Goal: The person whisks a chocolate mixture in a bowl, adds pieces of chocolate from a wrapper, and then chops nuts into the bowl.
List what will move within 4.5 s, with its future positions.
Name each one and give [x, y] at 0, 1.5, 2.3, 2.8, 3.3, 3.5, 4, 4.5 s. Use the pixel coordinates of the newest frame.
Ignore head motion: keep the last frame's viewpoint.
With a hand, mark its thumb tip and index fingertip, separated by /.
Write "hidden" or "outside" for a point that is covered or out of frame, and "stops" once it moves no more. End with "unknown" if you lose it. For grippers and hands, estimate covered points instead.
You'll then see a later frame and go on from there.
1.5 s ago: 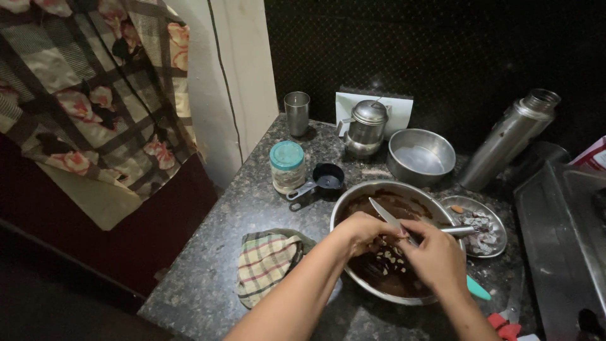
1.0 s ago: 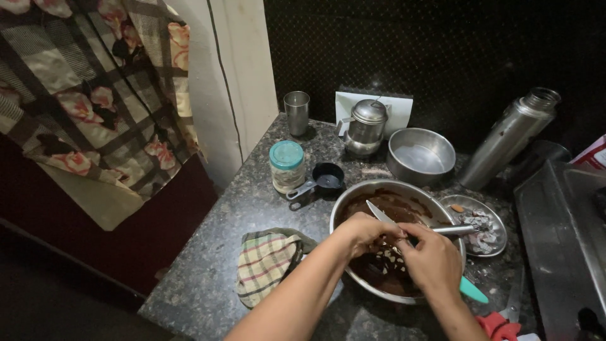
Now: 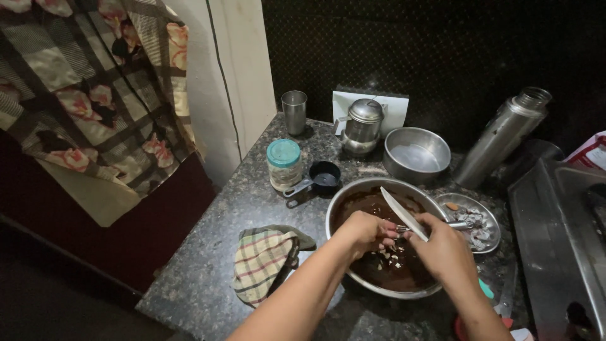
knife with teal handle: [432, 241] [413, 234] stops
left hand: [383, 230]/[394, 228] [415, 222]/[413, 234] [406, 213]/[415, 231] [403, 213]/[411, 239] [407, 215]/[414, 238] [410, 216]/[415, 240] [410, 216]/[415, 222] [408, 216]/[411, 223]
right hand: [407, 235]/[417, 219] [416, 224]/[401, 210] [416, 218]/[405, 211] [412, 219]/[406, 203] [419, 218]/[412, 211] [421, 218]/[415, 214] [418, 220]/[409, 211] [416, 219]/[400, 216]

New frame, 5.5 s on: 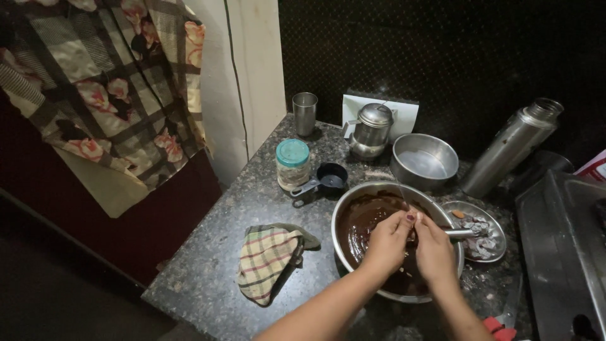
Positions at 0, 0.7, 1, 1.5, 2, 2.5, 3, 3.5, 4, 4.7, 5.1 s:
knife with teal handle: [417, 233] [416, 239] [414, 238] [414, 239] [419, 244] [415, 238] [413, 239] [410, 246] [416, 242] stops
almond: [413, 215] [409, 213] [407, 213] [405, 218] [398, 221] [406, 223] [404, 222] [401, 225] [391, 225] [388, 222] [388, 218]
left hand: [411, 214]/[417, 219] [406, 211]/[413, 218] [403, 210]/[410, 218] [404, 216]/[401, 229] [399, 219]/[399, 229] [402, 223]/[398, 227] [405, 220]/[397, 224] [402, 225]/[392, 227] [387, 226]/[387, 222] [390, 220]/[382, 227] [391, 217]/[386, 223]
right hand: [421, 219]/[414, 212] [414, 211]/[412, 214] [413, 212]/[409, 215] [411, 221]/[404, 217] [415, 223]/[405, 219] [414, 225]/[413, 225] [409, 225]/[408, 221] [411, 232]/[400, 224] [419, 231]/[406, 222] [420, 223]/[411, 220] [412, 222]/[409, 223]

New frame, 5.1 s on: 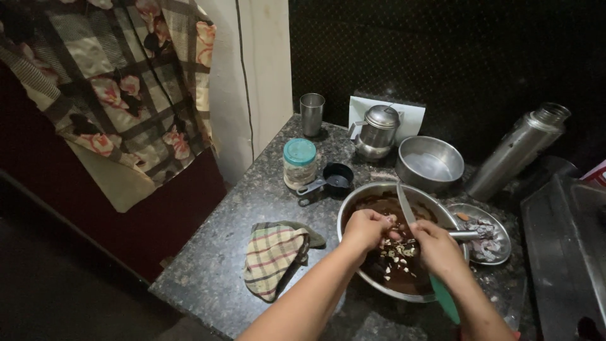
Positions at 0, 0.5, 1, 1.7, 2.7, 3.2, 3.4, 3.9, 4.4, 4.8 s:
almond: [391, 219] [407, 217] [408, 225] [413, 225] [407, 222] [405, 225] [407, 227] [407, 224] stops
left hand: [394, 218]/[389, 224] [405, 218]/[404, 233] [404, 220]/[405, 232] [413, 225]/[410, 236] [408, 222]/[403, 234] [403, 224]/[403, 226] [406, 224]/[409, 221] [407, 221]/[407, 219] stops
right hand: [415, 223]/[412, 224] [413, 220]/[413, 209] [419, 230]/[415, 220] [416, 229]/[408, 214] [417, 221]/[406, 212] [412, 221]/[407, 208] [413, 221]/[405, 214] [413, 219]/[406, 207] stops

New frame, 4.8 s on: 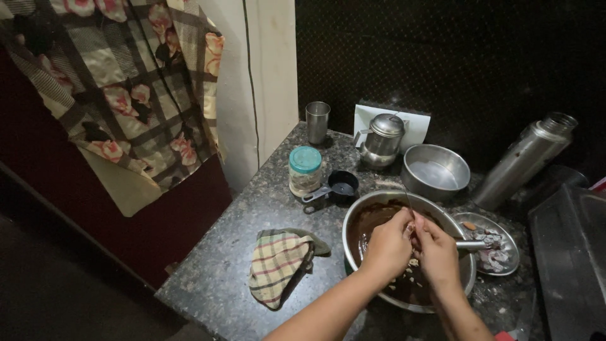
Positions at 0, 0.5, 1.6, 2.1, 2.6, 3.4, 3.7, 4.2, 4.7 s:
knife with teal handle: [422, 246] [429, 248] [429, 247] [431, 245] [429, 246] [435, 243] [433, 248] [429, 244] [421, 247]
left hand: [412, 222]/[415, 220] [412, 228]/[409, 232] [409, 228]/[409, 228] [407, 225]/[408, 226] [406, 229]/[407, 234] [406, 232]/[412, 232] [406, 230]/[411, 229] [405, 218]/[411, 231] [402, 230]/[403, 240]
right hand: [421, 221]/[411, 213] [413, 225]/[416, 206] [413, 225]/[414, 207] [413, 223]/[414, 205] [414, 229]/[413, 208] [415, 225]/[423, 204] [414, 223]/[417, 207] [412, 231]/[412, 210] [409, 240]/[408, 213]

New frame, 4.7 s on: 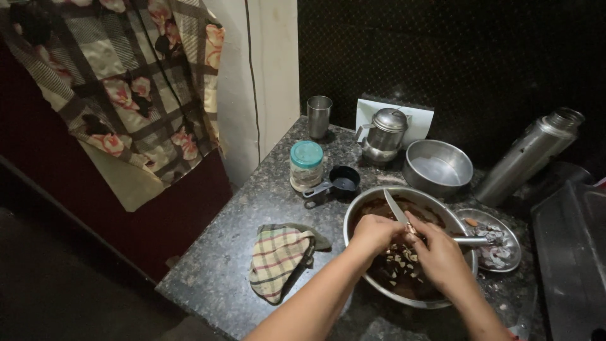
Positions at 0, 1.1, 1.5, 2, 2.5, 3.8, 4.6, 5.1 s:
knife with teal handle: [421, 244] [426, 249] [428, 249] [424, 249] [430, 242] [422, 250] [423, 255] [423, 259]
left hand: [402, 227]/[403, 237] [399, 225]/[405, 238] [396, 224]/[406, 234] [397, 225]/[399, 236] [401, 235]/[384, 233] [399, 213]/[400, 225] [408, 229]/[407, 234] [412, 226]/[408, 234]
right hand: [409, 237]/[409, 209] [407, 234]/[408, 213] [407, 234]/[407, 213] [407, 235]/[407, 223] [422, 245]/[415, 218] [413, 229]/[409, 209] [421, 234]/[407, 224] [424, 231]/[402, 223]

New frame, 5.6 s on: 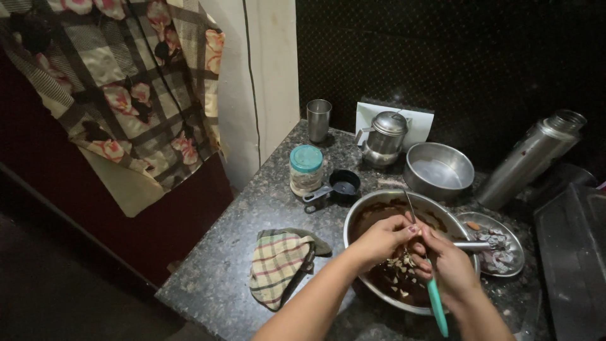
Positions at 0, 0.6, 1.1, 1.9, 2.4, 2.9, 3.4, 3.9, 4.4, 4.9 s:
knife with teal handle: [425, 256] [425, 253] [424, 254] [423, 248] [423, 248] [423, 244] [422, 238] [419, 243] [421, 248] [415, 256]
left hand: [413, 228]/[416, 234] [418, 230]/[416, 237] [419, 231]/[416, 236] [418, 229]/[415, 236] [420, 227]/[417, 232] [419, 226]/[418, 230] [420, 224]/[417, 229] [414, 228]/[409, 230] [411, 224]/[404, 227] [408, 228]/[405, 233]
right hand: [425, 228]/[405, 218] [426, 227]/[414, 213] [425, 224]/[410, 212] [424, 226]/[411, 215] [426, 223]/[414, 210] [425, 223]/[414, 211] [424, 222]/[411, 215] [418, 230]/[413, 221] [418, 228]/[413, 218] [413, 234]/[402, 225]

